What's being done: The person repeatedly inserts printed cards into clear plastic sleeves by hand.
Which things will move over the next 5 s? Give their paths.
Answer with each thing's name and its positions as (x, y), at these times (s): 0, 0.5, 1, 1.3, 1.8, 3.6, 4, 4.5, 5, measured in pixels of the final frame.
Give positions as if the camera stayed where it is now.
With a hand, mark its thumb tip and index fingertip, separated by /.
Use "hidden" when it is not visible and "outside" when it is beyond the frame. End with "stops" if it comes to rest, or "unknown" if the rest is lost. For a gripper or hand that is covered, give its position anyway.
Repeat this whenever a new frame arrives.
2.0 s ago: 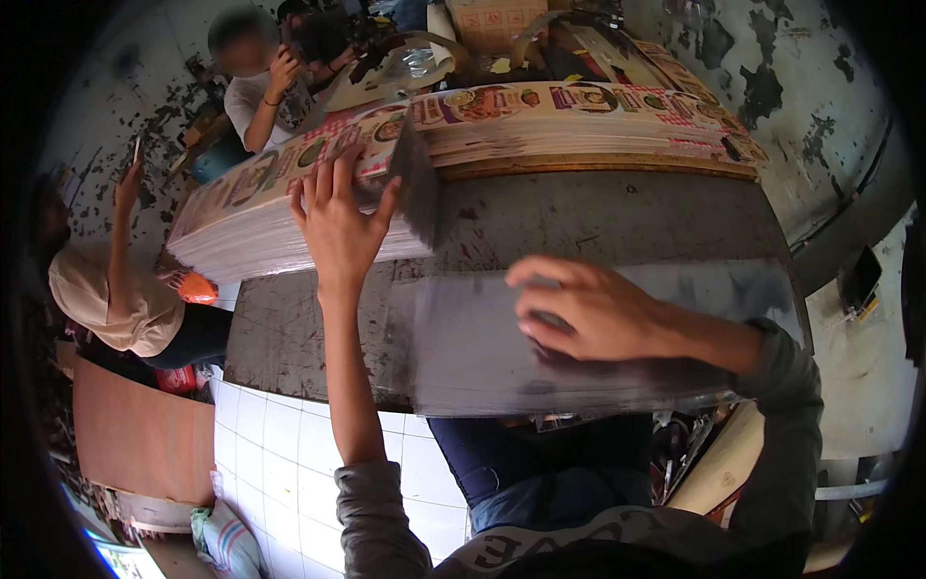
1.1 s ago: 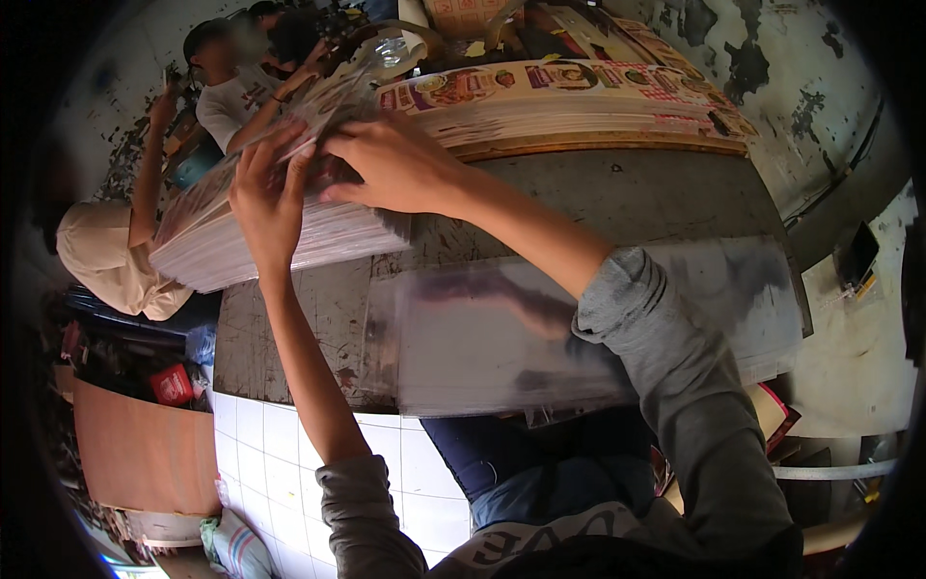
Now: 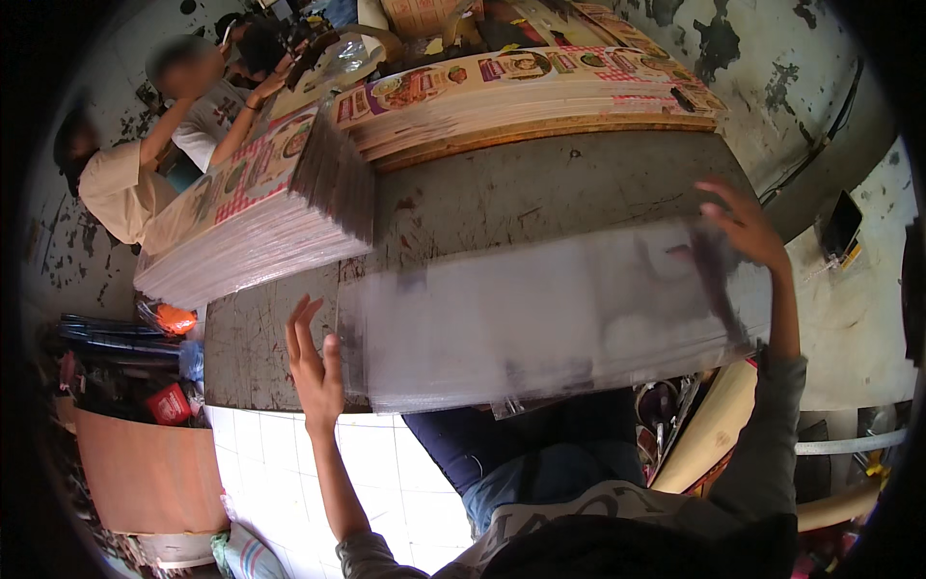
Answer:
stack of clear plastic sleeves: (564, 316) (584, 310) (576, 309) (577, 316) (561, 317) (566, 302) (570, 314) stops
left hand: (332, 332)/(316, 298) (409, 359)/(372, 302) (351, 348)/(353, 313) (352, 354)/(354, 322) (477, 438)/(446, 426) (517, 305)/(499, 227) (563, 271)/(551, 225) (646, 257)/(634, 228) (625, 274)/(622, 238)
right hand: (707, 205)/(702, 187) (766, 277)/(766, 250) (757, 282)/(765, 242) (757, 290)/(767, 248) (805, 331)/(780, 293) (620, 244)/(616, 208) (599, 440)/(604, 368) (586, 388)/(607, 332) (593, 386)/(614, 323)

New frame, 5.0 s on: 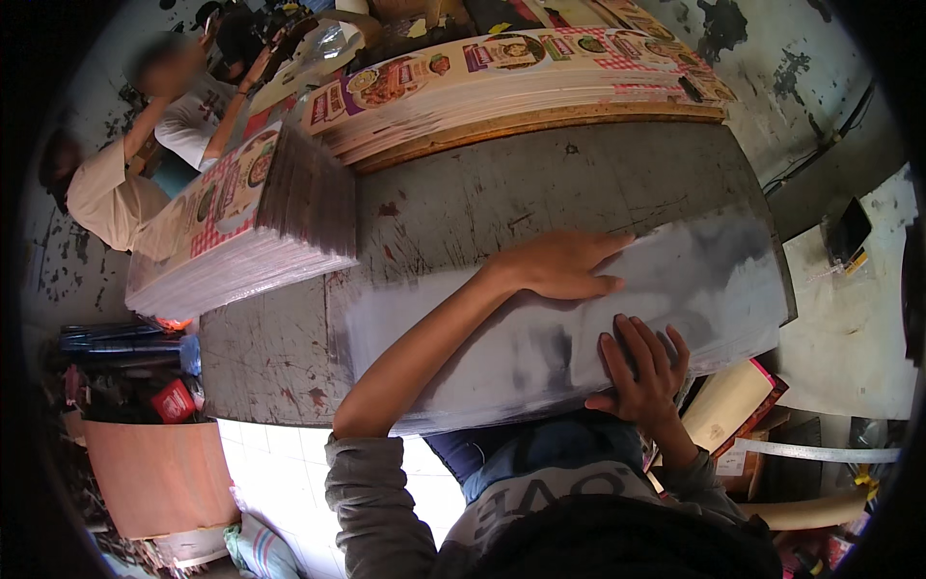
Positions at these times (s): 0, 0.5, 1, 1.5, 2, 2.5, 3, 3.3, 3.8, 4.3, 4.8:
left hand: (621, 287)/(619, 243) (627, 261)/(632, 229) (623, 284)/(639, 237) (572, 311)/(592, 255) (275, 255)/(272, 233) (240, 260)/(226, 244) (224, 255)/(205, 244) (229, 250)/(212, 239) (225, 247)/(213, 246) (220, 250)/(214, 247) (224, 242)/(211, 209)
right hand: (584, 403)/(607, 336) (598, 373)/(612, 338) (594, 372)/(609, 332) (596, 382)/(609, 330) (596, 379)/(608, 329) (596, 378)/(607, 328) (606, 367)/(608, 331) (493, 289)/(487, 250) (298, 189)/(279, 175) (294, 225)/(285, 222) (282, 233)/(279, 238)

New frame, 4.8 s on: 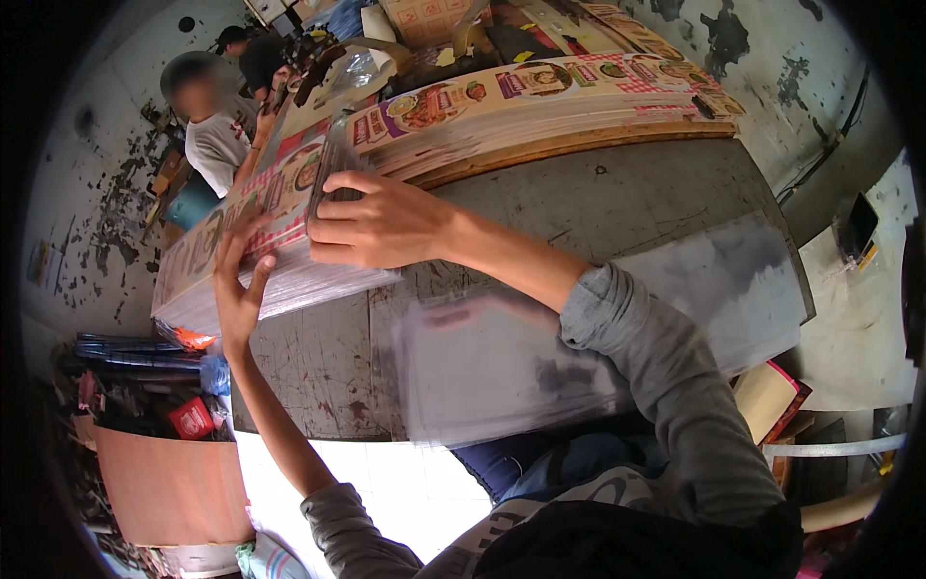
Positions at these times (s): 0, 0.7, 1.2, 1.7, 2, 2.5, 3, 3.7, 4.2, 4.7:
printed Mahsuri sauce card: (506, 84) (506, 84) (511, 88) (565, 119) (603, 219) (600, 216) (603, 213) (613, 188) (347, 272) (499, 264)
left hand: (270, 250)/(257, 216) (297, 282)/(266, 247) (489, 368)/(460, 312) (468, 368)/(460, 325) (467, 358)/(471, 312) (472, 361)/(468, 317) (465, 355)/(442, 339) (469, 359)/(447, 362) (459, 359)/(441, 359) (458, 354)/(436, 344)
right hand: (333, 243)/(330, 247) (416, 193)/(410, 181) (562, 108)/(559, 77) (643, 150)/(619, 121) (682, 234)/(664, 200) (622, 231)/(612, 179) (620, 237)/(618, 161) (654, 183)/(658, 123) (333, 252)/(337, 189) (517, 253)/(520, 199)

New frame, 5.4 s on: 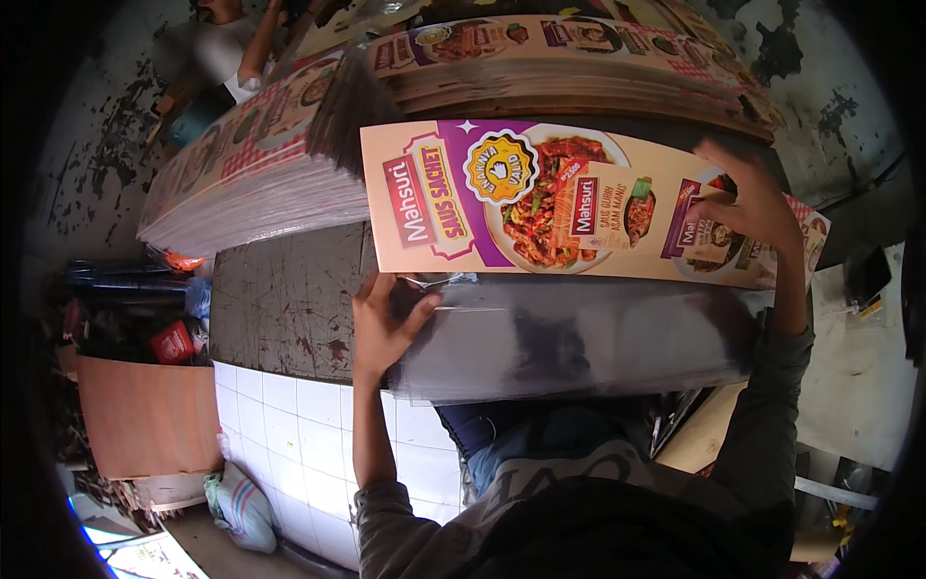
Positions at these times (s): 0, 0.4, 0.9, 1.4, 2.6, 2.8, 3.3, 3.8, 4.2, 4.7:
left hand: (433, 297)/(411, 280) (411, 290)/(387, 250) (410, 290)/(395, 258) (407, 285)/(389, 255) (410, 292)/(398, 265) stops
right hand: (692, 212)/(694, 165) (693, 223)/(707, 163) (690, 220)/(710, 165) (694, 228)/(717, 181) (686, 222)/(707, 179) (686, 221)/(705, 179) (681, 222)/(697, 179) (677, 218)/(697, 179) (689, 232)/(700, 180) (689, 232)/(707, 182)

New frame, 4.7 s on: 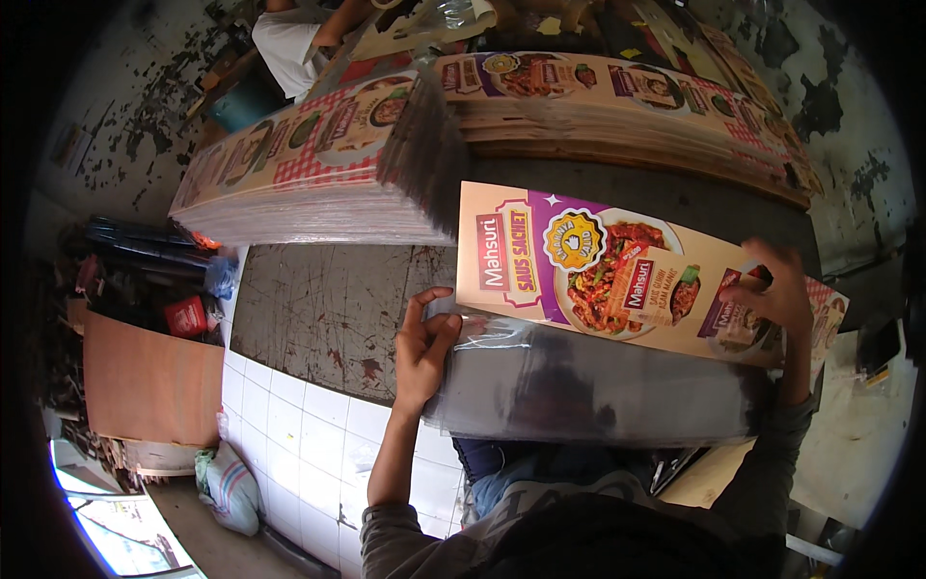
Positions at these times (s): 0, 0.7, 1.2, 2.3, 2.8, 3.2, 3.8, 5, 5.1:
printed Mahsuri sauce card: (683, 284) (687, 289) (681, 284) (673, 305) (666, 310) (659, 312) (657, 311) (665, 311) (668, 310)
left hand: (453, 320)/(445, 293) (457, 318)/(446, 295) (454, 320)/(441, 296) (455, 316)/(441, 289) (445, 313)/(430, 290) (547, 344)/(535, 274) (537, 337)/(526, 260) unknown
right hand: (719, 299)/(743, 252) (725, 304)/(746, 263) (718, 292)/(739, 255) (700, 305)/(711, 265) (691, 311)/(696, 262) (742, 342)/(764, 277) (737, 332)/(765, 270) (633, 366)/(631, 294) (635, 366)/(630, 297)

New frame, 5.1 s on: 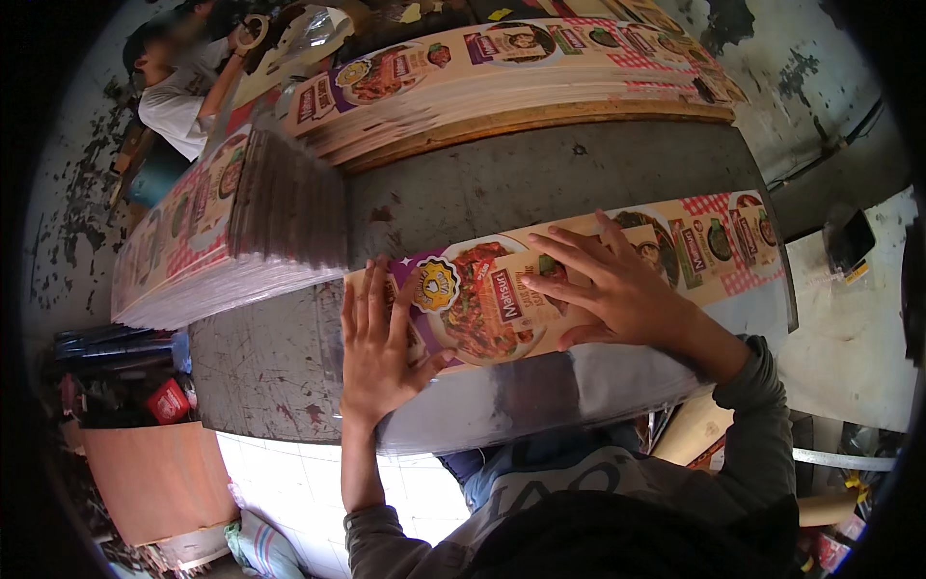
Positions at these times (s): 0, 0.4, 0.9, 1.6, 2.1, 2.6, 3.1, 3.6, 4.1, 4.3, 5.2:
right hand: (561, 346)/(533, 277) (566, 326)/(537, 278) (555, 319)/(542, 277) (544, 307)/(540, 270) (543, 308)/(533, 266) (543, 308)/(532, 278) (547, 308)/(532, 279) (546, 308)/(532, 279) (544, 310)/(536, 274) (546, 311)/(540, 251) (560, 285)/(543, 213)

